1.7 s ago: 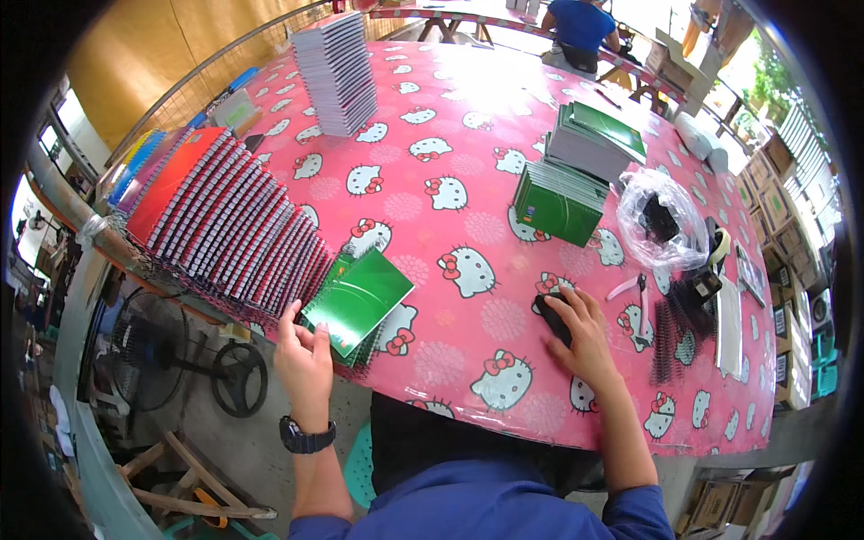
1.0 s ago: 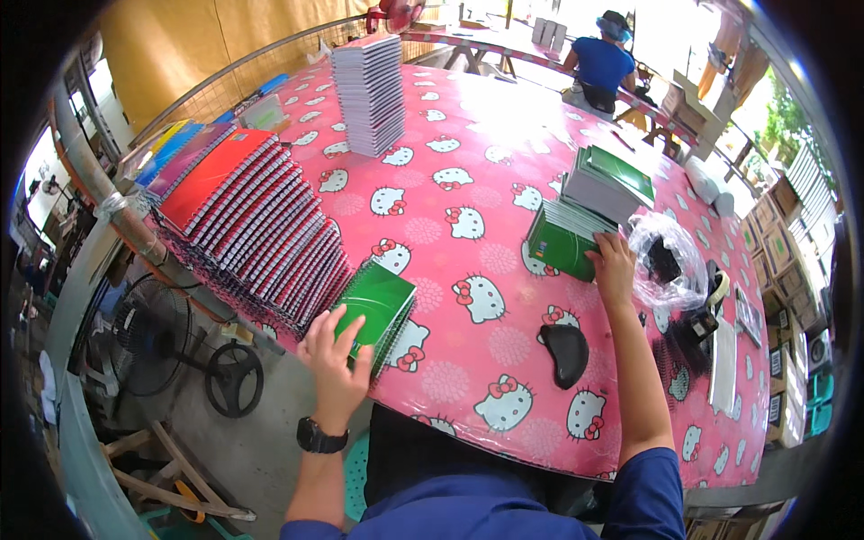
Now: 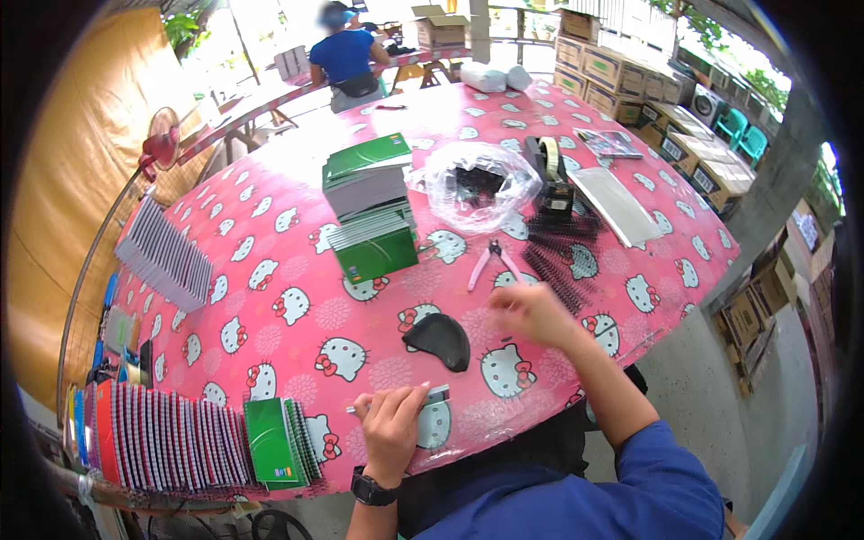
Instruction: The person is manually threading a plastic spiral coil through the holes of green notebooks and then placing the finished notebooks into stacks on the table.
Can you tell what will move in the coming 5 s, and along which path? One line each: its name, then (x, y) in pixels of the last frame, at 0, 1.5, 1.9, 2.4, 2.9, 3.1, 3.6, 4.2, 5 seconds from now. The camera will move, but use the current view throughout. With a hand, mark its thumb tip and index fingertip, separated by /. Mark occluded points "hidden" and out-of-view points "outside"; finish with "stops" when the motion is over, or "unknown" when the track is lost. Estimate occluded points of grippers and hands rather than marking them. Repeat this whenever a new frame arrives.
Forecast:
black rubber pad: (440, 339) (440, 339) (440, 339) (434, 349) (436, 354) (436, 354) (480, 375) (437, 379) (428, 335)
green notebook: (401, 401) (402, 395) (404, 396) (404, 399) (408, 394) (407, 395) (412, 406) (402, 396) (425, 388)
black spiral coil: hidden (478, 370) (483, 375) (486, 391) (499, 398) (499, 402) (457, 404) (422, 403) (425, 379)
left hand: (419, 400)/(427, 385) (437, 394)/(430, 382) (440, 396)/(433, 381) (457, 408)/(448, 390) (460, 409)/(452, 395) (460, 408)/(454, 397) (439, 410)/(422, 400) (413, 395)/(349, 363) (412, 387)/(394, 380)
right hand: (492, 321)/(494, 307) (477, 377)/(462, 368) (474, 391)/(462, 380) (456, 374)/(420, 350) (456, 378)/(421, 345) (453, 376)/(420, 345) (486, 380)/(467, 361) (451, 381)/(439, 364) (436, 344)/(433, 303)

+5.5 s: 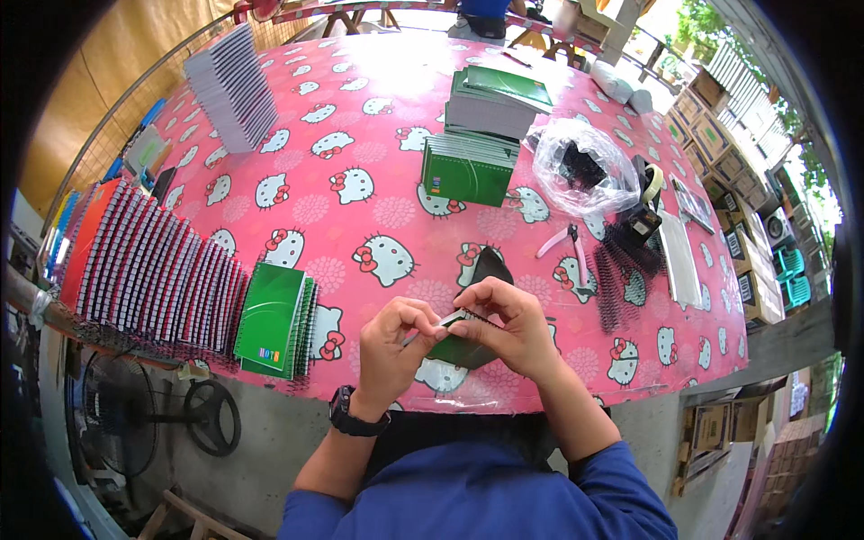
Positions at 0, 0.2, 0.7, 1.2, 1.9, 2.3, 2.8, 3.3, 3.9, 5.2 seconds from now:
black rubber pad: (490, 267) (490, 267) (490, 267) (475, 289) (489, 285) (489, 285) (489, 285) (489, 285) (489, 285) (471, 293)
green notebook: (452, 343) (441, 345) (402, 345) (284, 327) (266, 318) stops
green notebook: (466, 181) (466, 181) (466, 181) (466, 181) (448, 162) (444, 335) (441, 329) stops
black spiral coil: (456, 319) (445, 324) (416, 307) (308, 330) (293, 323) stops
black spiral coil: hidden hidden hidden hidden hidden hidden (603, 295) (527, 325) (524, 334) (522, 367)
left hand: (445, 331)/(430, 327) (433, 334)/(413, 341) (379, 317)/(379, 313) (311, 280)/(306, 263) (421, 292)/(410, 230) (447, 337)/(470, 322) (466, 341)/(470, 327) (465, 334)/(468, 319) (465, 337)/(467, 325) (488, 364)/(485, 349)
right hand: (454, 326)/(461, 306) (444, 334)/(455, 314) (413, 341)/(402, 299) (469, 315)/(470, 281) (466, 180)/(472, 167) (508, 334)/(506, 316) (595, 275)/(597, 263) (525, 336)/(519, 315) (520, 346)/(511, 332) (469, 324)/(473, 276)

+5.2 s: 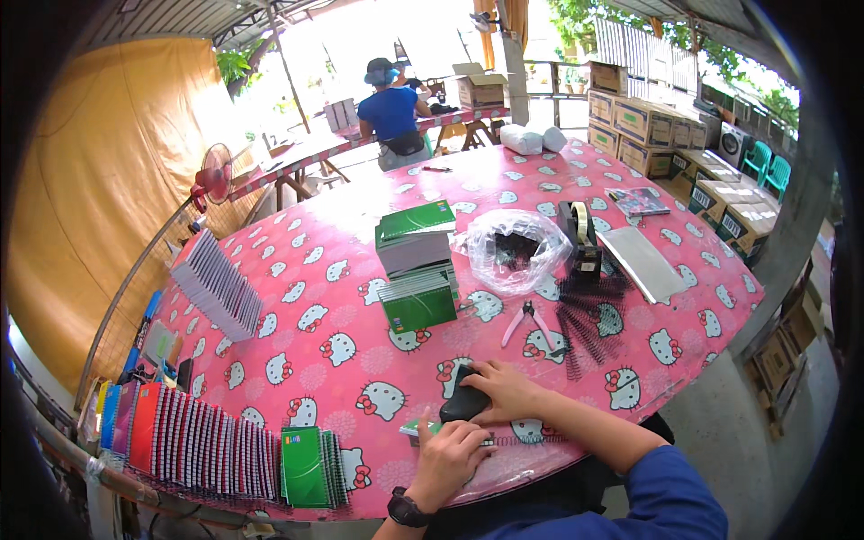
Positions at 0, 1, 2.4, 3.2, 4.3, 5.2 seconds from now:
black rubber pad: (464, 397) (495, 432) (444, 407) (475, 383) stops
green notebook: (445, 435) (447, 445) (453, 436) (435, 438) (397, 464) (300, 458)
black spiral coil: (524, 439) (508, 445) (456, 432) (453, 429) (396, 445) (320, 457)
left hand: (493, 448)/(485, 437) (473, 447)/(456, 426) (421, 428)/(415, 406) (437, 438)/(431, 427) (376, 455)/(358, 448) (398, 453)/(384, 443)
right hand: (475, 422)/(462, 383) (506, 438)/(485, 426) (458, 428)/(445, 403) (437, 442)/(441, 422) (407, 466)/(387, 425) (436, 298)/(437, 292)

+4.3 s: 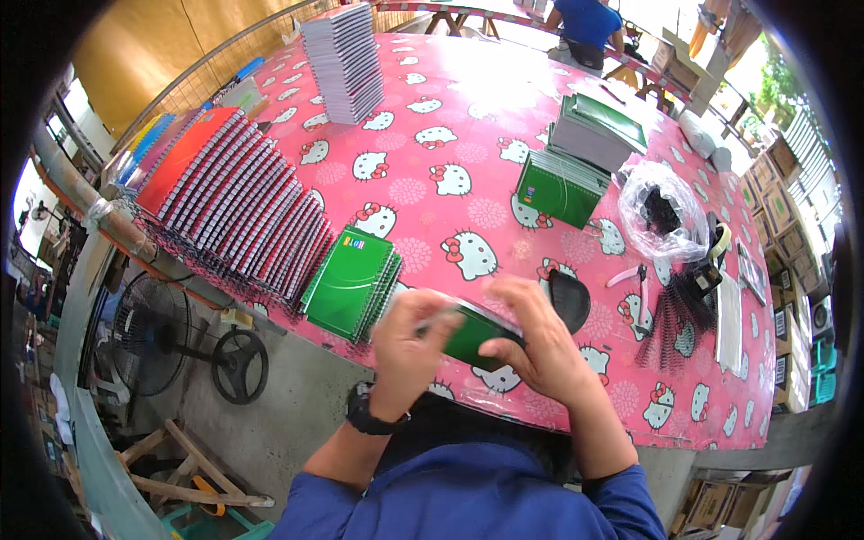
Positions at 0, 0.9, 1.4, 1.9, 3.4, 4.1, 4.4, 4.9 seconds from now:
green notebook: (473, 337) (345, 276) stops
green notebook: (556, 197) (554, 191) (507, 331) (509, 337) stops
black spiral coil: (483, 316) (369, 285) stops
black spiral coil: hidden hidden hidden (653, 340) (583, 351) (582, 358) (581, 363) (579, 379)
left hand: (451, 313)/(436, 294) (470, 324)/(471, 306) (495, 337)/(493, 312) (516, 345)/(535, 340) (534, 349)/(538, 340) (534, 348)/(537, 339) (534, 351)/(538, 337) (560, 381)/(561, 355)
right hand: (479, 345)/(490, 288) (575, 198)/(580, 194) (537, 329)/(539, 325) (659, 301)/(665, 302) (579, 358)/(576, 343) (575, 351)/(566, 345) (562, 366)/(558, 343) (554, 333)/(559, 278)

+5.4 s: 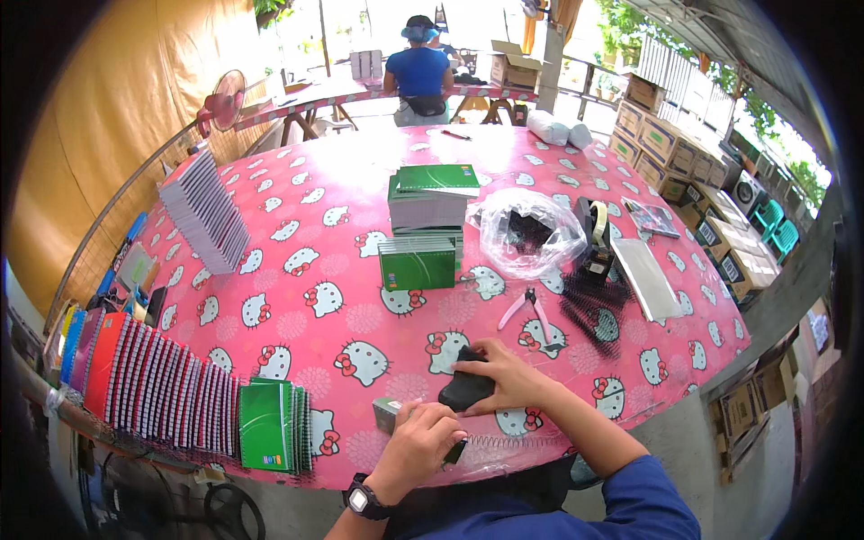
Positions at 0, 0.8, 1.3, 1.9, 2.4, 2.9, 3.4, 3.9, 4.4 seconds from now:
black rubber pad: (467, 385) (469, 401) (453, 387) (436, 381) (469, 346) stops
green notebook: (419, 425) (422, 428) (440, 412) (448, 413) (443, 413) (439, 429) (411, 433) (419, 443) (277, 450)
black spiral coil: (510, 441) (476, 439) (445, 405) (455, 408) (459, 406) (458, 421) (432, 421) (434, 436) (293, 445)
left hand: (466, 444)/(458, 428) (445, 437)/(433, 392) (431, 417)/(401, 392) (427, 415)/(406, 402) (436, 416)/(421, 408) (439, 432)/(425, 425) (418, 436)/(401, 432) (406, 452)/(390, 450) (245, 384)/(258, 390)
right hand: (470, 416)/(456, 370) (475, 415)/(464, 398) (466, 405)/(448, 385) (442, 397)/(434, 371) (434, 421)/(432, 395) (429, 441)/(440, 415) (415, 436)/(412, 422) (406, 462)/(409, 438) (435, 419)/(427, 361)

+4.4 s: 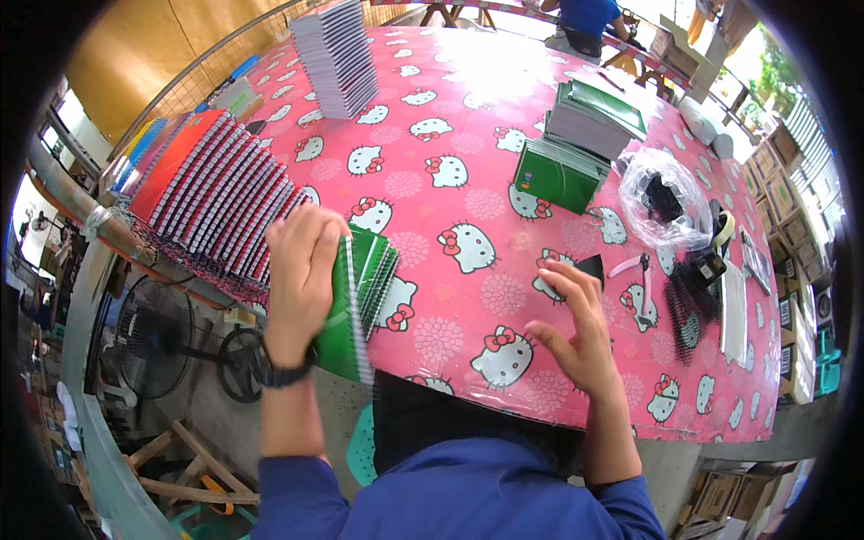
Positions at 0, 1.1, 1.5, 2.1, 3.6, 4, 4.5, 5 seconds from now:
black rubber pad: (585, 273) (585, 273) (585, 273) (585, 273) (585, 273) (565, 280) (569, 366) (566, 333)
green notebook: (337, 310) (331, 276) stops
green notebook: (555, 182) (522, 305) (529, 334) (513, 321) (507, 327) (502, 328) (492, 334) (497, 334)
black spiral coil: (358, 310) (360, 287) stops
black spiral coil: hidden hidden hidden (686, 313) (581, 353) (580, 383) (560, 397) (553, 377)
left hand: (334, 222)/(344, 235) (523, 320)/(549, 297) (532, 341)/(551, 328) (522, 334)/(549, 322) (552, 361)/(556, 343) (544, 364)/(547, 345) (510, 356)/(509, 339) (520, 358)/(526, 327)
right hand: (525, 337)/(547, 271) (544, 322)/(554, 306) (671, 313)/(678, 309) (689, 316)/(695, 292) (567, 340)/(565, 309) (551, 303)/(575, 263) (586, 399)/(555, 361) (563, 369)/(548, 336)

